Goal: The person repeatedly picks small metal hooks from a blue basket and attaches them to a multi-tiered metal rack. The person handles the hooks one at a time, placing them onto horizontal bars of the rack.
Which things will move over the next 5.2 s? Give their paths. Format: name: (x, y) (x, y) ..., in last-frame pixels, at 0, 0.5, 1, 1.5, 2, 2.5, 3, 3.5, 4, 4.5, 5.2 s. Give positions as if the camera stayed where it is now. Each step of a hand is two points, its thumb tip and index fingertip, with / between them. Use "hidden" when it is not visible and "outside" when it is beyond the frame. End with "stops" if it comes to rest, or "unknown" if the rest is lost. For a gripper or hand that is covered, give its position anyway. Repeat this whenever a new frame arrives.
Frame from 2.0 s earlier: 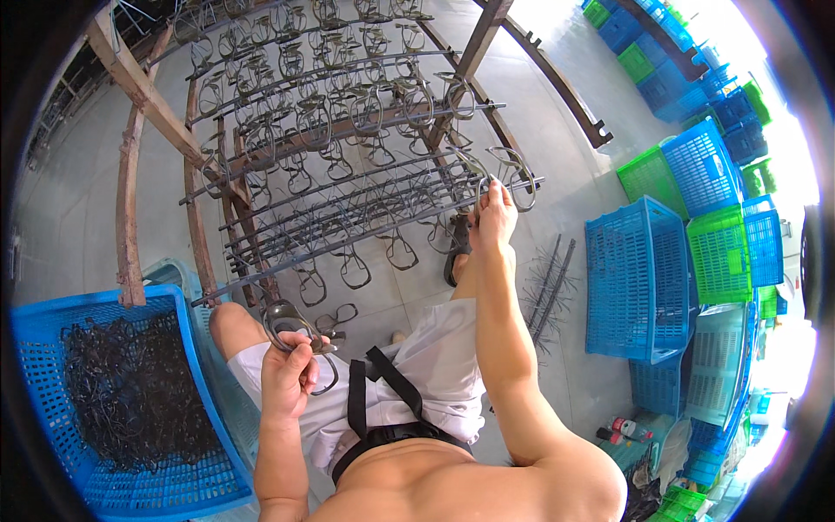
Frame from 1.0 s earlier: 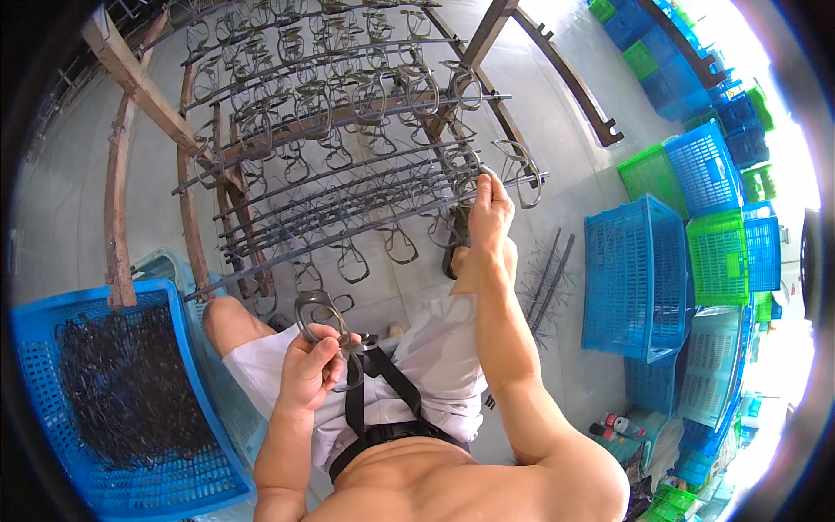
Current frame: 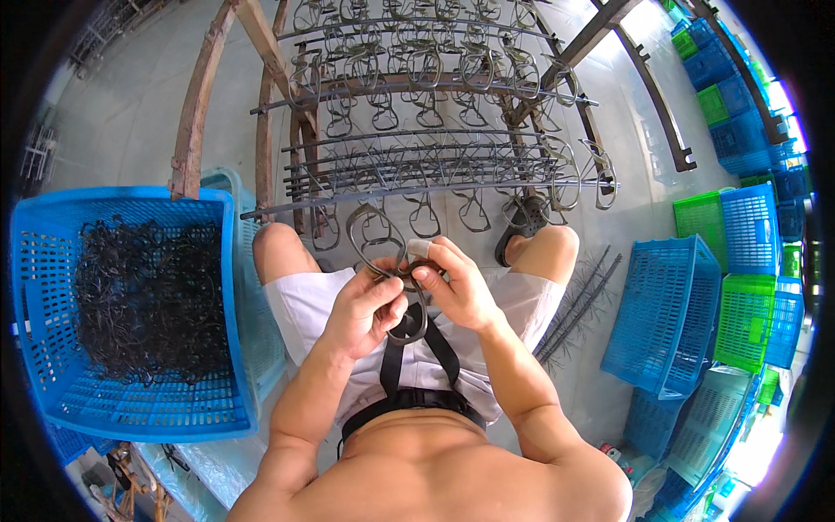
dark eyeglass frame: (388, 261) (392, 287) (413, 313) (539, 174) (518, 170) (496, 168) (499, 168) (501, 163) (515, 173) stops
dark eyeglass frame: (397, 287) (379, 277) (395, 312) (346, 236) (354, 249) (365, 250) (384, 245) (396, 249) (425, 218) (458, 180) (448, 178)
left hand: (395, 274)/(401, 270) (394, 298)/(392, 267) (386, 316)/(389, 308) (337, 249)/(360, 224) (350, 256)/(366, 252) (362, 256)/(366, 244) (376, 251)/(380, 240) (390, 252)/(396, 240) (411, 230)/(408, 213) (188, 276)/(177, 277) (202, 276)/(199, 274)
right hand: (414, 283)/(415, 239) (425, 308)/(420, 296) (437, 311)/(436, 300) (553, 190)/(543, 181) (536, 177)/(529, 171) (511, 169)/(510, 160) (513, 169)/(511, 161) (518, 165)/(518, 157) (456, 223)/(453, 204) (482, 182)/(475, 170) (464, 175)/(468, 163)

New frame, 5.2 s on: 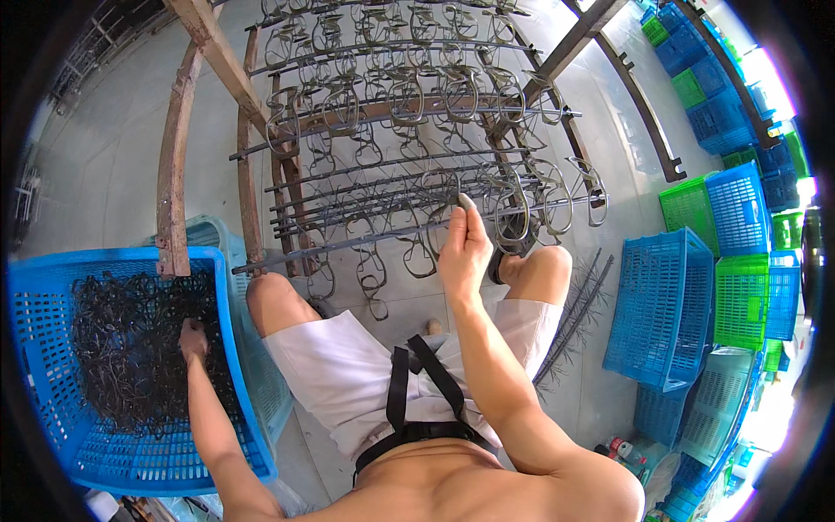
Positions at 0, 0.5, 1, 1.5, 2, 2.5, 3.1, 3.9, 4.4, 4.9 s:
dark eyeglass frame: hidden hidden (251, 360) (298, 333) (342, 317) (340, 312) (394, 223) (367, 225) (384, 223) (380, 229)
dark eyeglass frame: hidden hidden (212, 367) (228, 377) (319, 348) (341, 347) (297, 336) (299, 347) (333, 324) (333, 347)
dark eyeglass frame: hidden hidden (181, 334) (187, 356) (282, 331) (296, 330) (283, 307) (286, 324) (296, 334) (272, 346)
left hand: (200, 323)/(196, 320) (154, 325)/(149, 323) (186, 343)/(198, 335) (211, 352)/(221, 344) (289, 340)/(292, 326) (296, 335)/(287, 321) (276, 330)/(286, 322) (269, 337)/(279, 327) (304, 337)/(302, 323) (322, 373)/(312, 351)
right hand: (457, 212)/(460, 198) (456, 206)/(458, 194) (439, 254)/(464, 231) (342, 329)/(341, 302) (346, 328)/(344, 340) (363, 330)/(343, 340) (410, 233)/(413, 216) (375, 230)/(386, 209) (396, 234)/(399, 211) (346, 340)/(342, 335)

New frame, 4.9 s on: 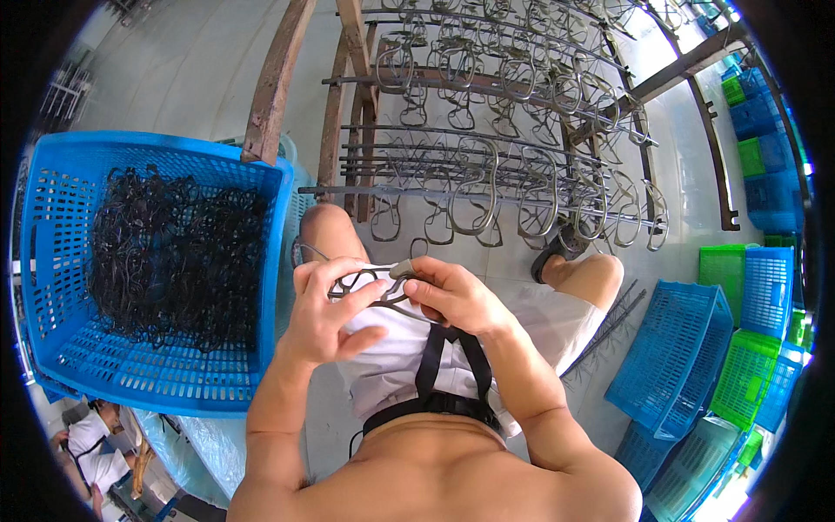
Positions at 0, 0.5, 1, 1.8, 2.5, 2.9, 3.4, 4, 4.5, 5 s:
metal rod with wire prongs: (496, 197) (496, 197) (496, 197) (496, 197) (496, 197) (491, 202) (498, 195) (563, 56) (523, 24) (530, 21)
dark eyeglass frame: (391, 290) (387, 206) (399, 290) (409, 176) (403, 178) (395, 185) hidden hidden hidden hidden
dark eyeglass frame: (333, 271) (320, 286) (324, 309) (363, 271) (373, 268) (319, 291) (284, 184) (261, 52) (270, 11) outside
left hand: (378, 313)/(377, 286) (311, 254)/(322, 238) (353, 270)/(349, 251) (375, 193)/(378, 187) (379, 182)/(385, 195) (340, 209)/(325, 201) (318, 205)/(318, 195) outside (220, 45)/(219, 39) unknown
right hand: (408, 286)/(400, 282) (422, 227)/(414, 213) (415, 281)/(406, 271) (416, 187)/(424, 168) (410, 189)/(420, 171) (590, 285)/(585, 287) (654, 227)/(655, 224) (721, 189)/(722, 183) (683, 93)/(681, 90) unknown

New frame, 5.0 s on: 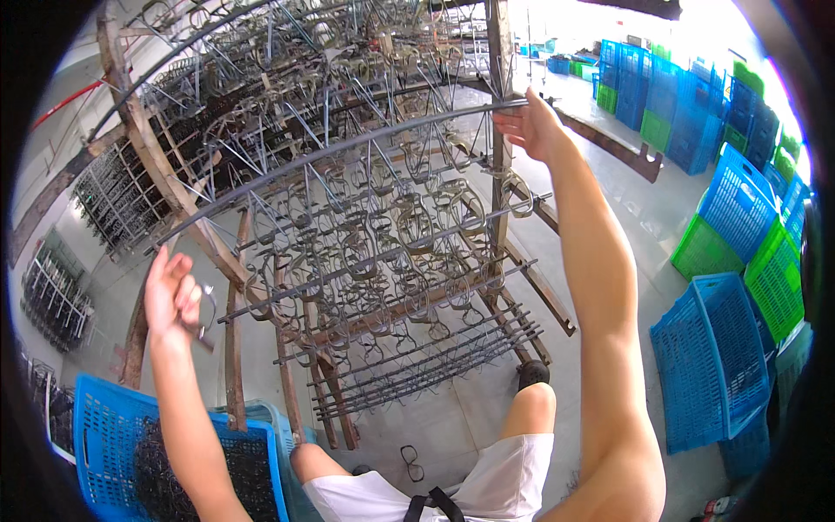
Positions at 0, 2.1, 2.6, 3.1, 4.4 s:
metal rod with wire prongs: (333, 149) (436, 393) stops
dark eyeglass frame: (202, 317) (348, 500) (496, 381) (559, 330) hidden
left hand: (160, 247)/(186, 250) (333, 481)/(336, 470) (234, 502)/(222, 501) (222, 507)/(209, 501) (241, 486)/(226, 476)
right hand: (522, 92)/(502, 111) (377, 500)/(364, 491) (531, 379)/(527, 381) (579, 326)/(573, 328) (567, 325)/(561, 319)

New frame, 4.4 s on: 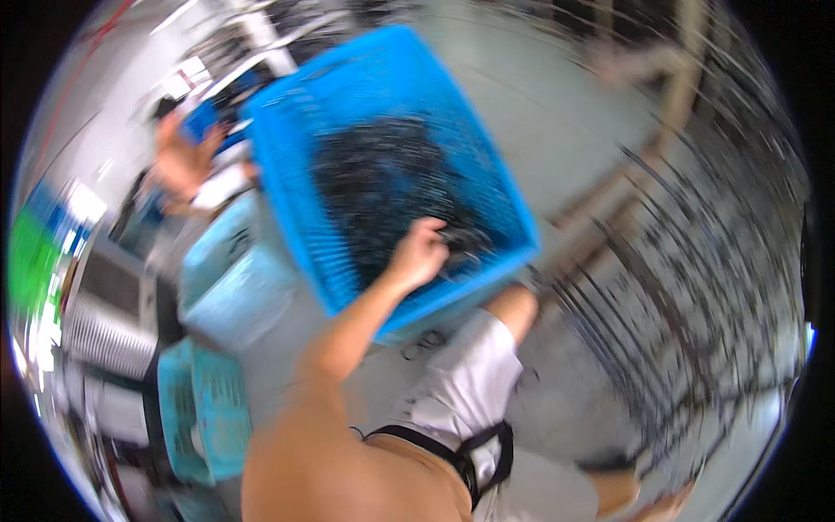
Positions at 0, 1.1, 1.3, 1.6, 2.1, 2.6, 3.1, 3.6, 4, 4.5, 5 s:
dark eyeglass frame: (463, 248) (574, 469) (582, 468) (681, 458) (680, 444) (680, 442) (678, 441) (675, 449) stops
dark eyeglass frame: hidden (557, 453) (560, 455) (574, 411) (568, 408) (579, 399) (593, 403) (568, 438) (600, 442) (660, 422) (650, 409)
dark eyeglass frame: hidden (557, 442) (563, 443) (561, 412) (558, 406) (569, 398) (577, 406) (582, 416) (564, 366) (565, 388) (581, 391)
left hand: (439, 252)/(438, 231) (569, 431)/(578, 432) (579, 425)/(587, 425) (570, 391)/(571, 399) (563, 389)/(569, 394) (567, 395)/(569, 401) (575, 404)/(581, 403) (588, 401)/(579, 410) (573, 348)/(574, 360) (563, 373)/(566, 379) (569, 392)/(573, 392)
right hand: (686, 490)/(690, 481) (637, 478)/(654, 466) (596, 474)/(592, 466) (679, 473)/(681, 465) (681, 458)/(681, 450) (679, 453)/(683, 449) (681, 451)/(681, 446) (579, 446)/(599, 436) (606, 468)/(609, 459) (667, 435)/(663, 427) (659, 418)/(662, 415)

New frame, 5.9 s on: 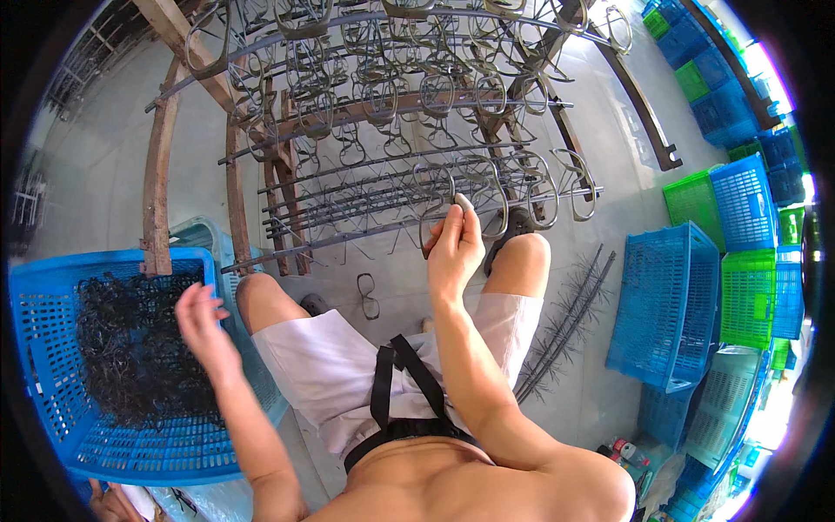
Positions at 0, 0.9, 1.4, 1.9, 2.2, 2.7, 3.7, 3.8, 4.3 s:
dark eyeglass frame: (436, 206) (431, 208) (413, 208) (423, 207) stops
dark eyeglass frame: hidden hidden (175, 307) (239, 327) (333, 289) (373, 211) (348, 222) (350, 221) (339, 229)
dark eyeglass frame: hidden hidden (179, 329) (220, 354) (317, 314) (262, 330) (270, 320) (278, 315) (303, 343)
left hand: (203, 296)/(199, 286) (182, 334)/(172, 328) (167, 331)/(166, 320) (210, 360)/(222, 347) (327, 346)/(326, 314) (249, 330)/(259, 322) (283, 335)/(268, 316) (284, 330)/(270, 310) (301, 334)/(292, 310)
right hand: (454, 210)/(451, 199) (453, 204)/(445, 192) (426, 203)/(431, 190) (414, 238)/(440, 211) (358, 310)/(360, 279) (387, 221)/(390, 210) (356, 218)/(365, 203) (361, 218)/(369, 203) (319, 332)/(316, 309)

